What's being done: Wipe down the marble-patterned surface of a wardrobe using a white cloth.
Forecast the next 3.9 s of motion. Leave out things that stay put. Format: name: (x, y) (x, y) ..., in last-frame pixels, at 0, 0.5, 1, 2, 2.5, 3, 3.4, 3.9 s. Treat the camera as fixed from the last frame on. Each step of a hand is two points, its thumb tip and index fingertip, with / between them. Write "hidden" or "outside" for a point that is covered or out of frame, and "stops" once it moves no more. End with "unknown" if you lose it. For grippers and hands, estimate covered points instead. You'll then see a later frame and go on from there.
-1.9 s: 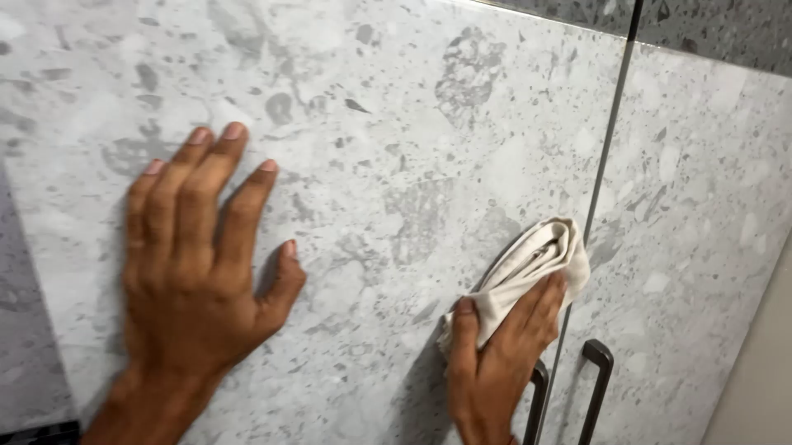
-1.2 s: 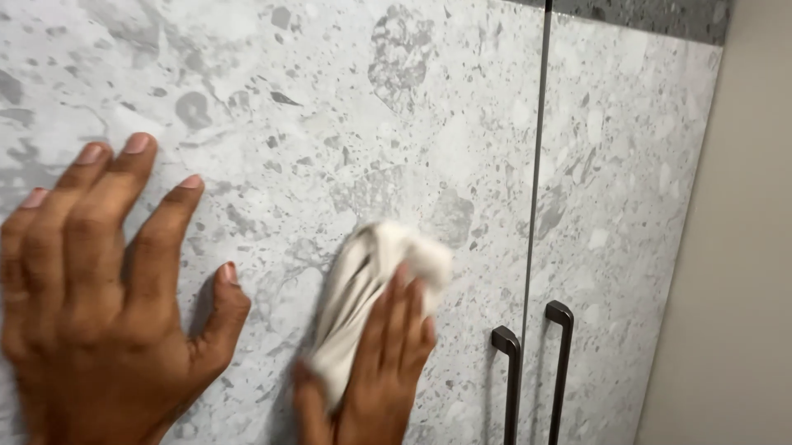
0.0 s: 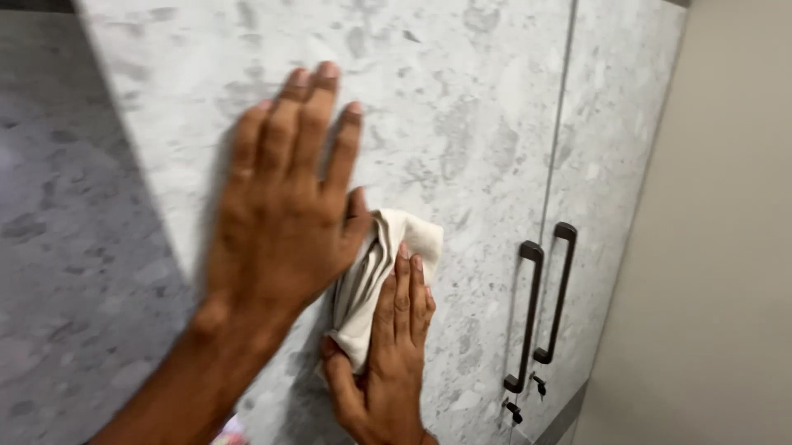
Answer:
white folded cloth: (385, 278) (374, 309) (341, 329) (296, 318) (322, 333) (354, 338) (391, 308) (445, 308)
left hand: (358, 184)/(347, 96) (351, 162)/(351, 87) (351, 99)/(334, 79) (395, 74)/(371, 60) (410, 81)/(369, 72) (384, 124)/(362, 96) (353, 178)/(355, 145) (349, 176)/(348, 144)
right hand: (338, 350)/(398, 269) (356, 386)/(382, 302) (320, 419)/(335, 316) (251, 426)/(278, 298) (297, 415)/(326, 321) (321, 407)/(360, 321) (379, 367)/(400, 294) (427, 349)/(455, 287)

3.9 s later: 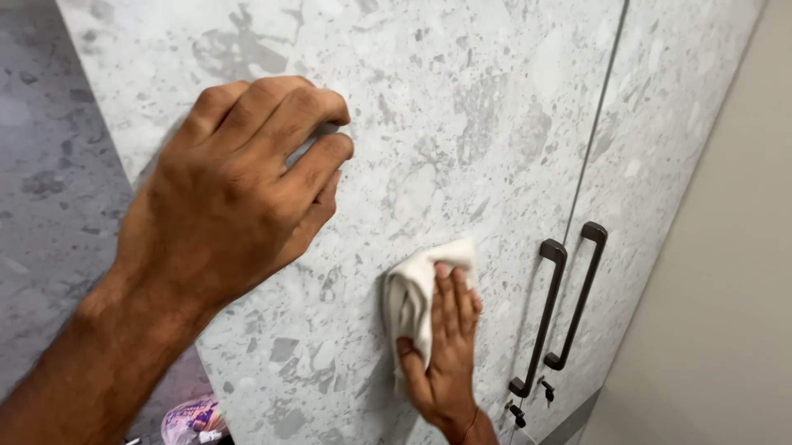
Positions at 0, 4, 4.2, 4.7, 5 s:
white folded cloth: (427, 297) (478, 285) (451, 286) (416, 325) (387, 331)
right hand: (407, 333)/(439, 278) (467, 313)/(490, 267) (449, 320)/(461, 274) (412, 357)/(417, 307) (389, 360)/(397, 314)

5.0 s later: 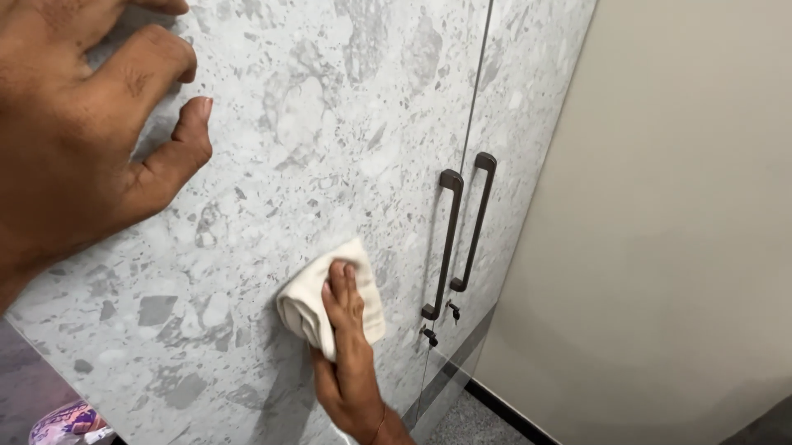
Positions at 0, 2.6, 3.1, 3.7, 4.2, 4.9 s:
white folded cloth: (330, 299) (307, 347) (326, 324) (382, 286) (415, 220) (430, 221)
left hand: (191, 101)/(171, 84) (288, 387)/(286, 352) (312, 394)/(309, 375) unknown
right hand: (335, 329)/(341, 280) (267, 386)/(283, 358) (309, 347)/(341, 315) (354, 313)/(379, 265) (396, 237)/(405, 201) (431, 241)/(436, 200)

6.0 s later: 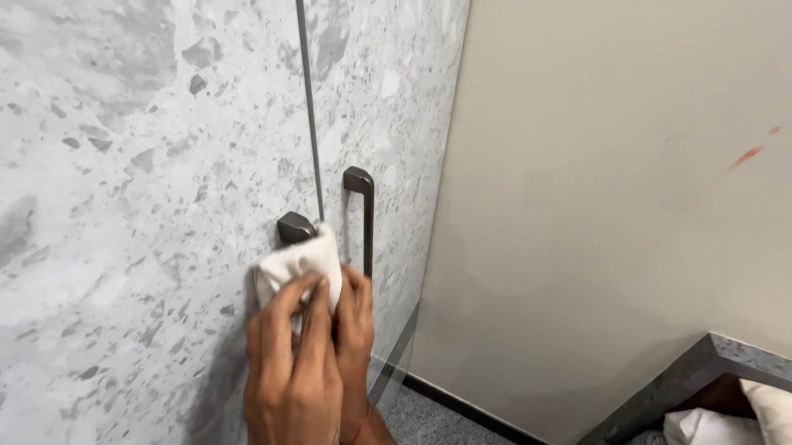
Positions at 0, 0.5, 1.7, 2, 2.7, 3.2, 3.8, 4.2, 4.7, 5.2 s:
white folded cloth: (299, 268) (297, 342) (308, 345) (306, 367) (345, 192) (375, 166) (371, 182) (370, 233) (355, 300) (356, 266)
left hand: (332, 324)/(330, 289) (309, 387)/(305, 361) (322, 399)/(317, 367) (317, 411)/(317, 386) (382, 247)/(381, 218) (410, 223)/(398, 187) (389, 233)/(367, 191) (385, 274)/(375, 238) (367, 337)/(361, 312) (367, 304)/(364, 282)
right hand: (308, 301)/(320, 266) (319, 368)/(321, 329) (332, 367)/(332, 332) (328, 384)/(329, 355) (393, 213)/(395, 196) (403, 201)/(388, 184) (396, 198)/(387, 167) (386, 251)/(377, 224) (371, 312)/(377, 281) (371, 287)/(368, 243)

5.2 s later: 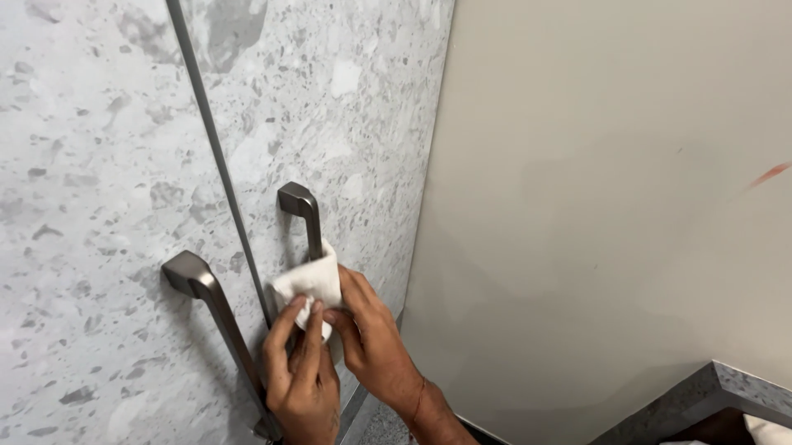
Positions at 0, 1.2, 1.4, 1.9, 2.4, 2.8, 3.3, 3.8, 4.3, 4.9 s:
white folded cloth: (309, 287) (320, 229) (333, 156) (359, 74) (378, 90) (382, 145) (380, 161) (385, 149) (387, 130) (396, 120)
left hand: (322, 329)/(318, 305) (338, 282)/(338, 256) (350, 217)/(352, 182) (372, 154)/(376, 113) (386, 156)/(395, 102) (363, 181)/(364, 148) (362, 193)/(356, 169) (361, 188)/(352, 176) (365, 172)/(350, 151) (383, 144)/(370, 125)
right hand: (326, 311)/(324, 260) (349, 250)/(344, 219) (366, 182)/(359, 153) (370, 133)/(386, 74) (370, 113)/(389, 55) (355, 170)/(401, 104) (361, 189)/(386, 140) (370, 166)/(382, 131) (367, 164)/(382, 121) (371, 164)/(398, 91)

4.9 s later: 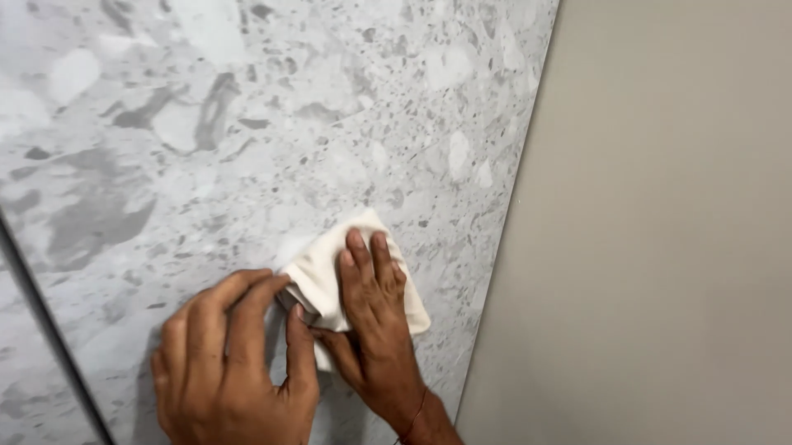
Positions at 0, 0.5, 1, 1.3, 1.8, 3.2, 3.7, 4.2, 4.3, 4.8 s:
white folded cloth: (350, 278) (370, 244) (381, 246) (365, 261) (400, 235) (483, 197) (474, 218) (466, 237) (467, 230) (472, 208)
left hand: (292, 314)/(279, 289) (400, 300)/(405, 265) (397, 274)/(398, 216) (410, 305)/(406, 266) (446, 286)/(426, 228) (507, 236)/(506, 182) unknown
right hand: (313, 322)/(350, 249) (341, 281)/(375, 214) (374, 327)/(444, 247) (397, 310)/(426, 264) (424, 329)/(470, 275) (477, 331)/(484, 321) (488, 320)/(492, 310) (484, 268)/(498, 231) (478, 267)/(497, 230) (460, 220)/(507, 171)

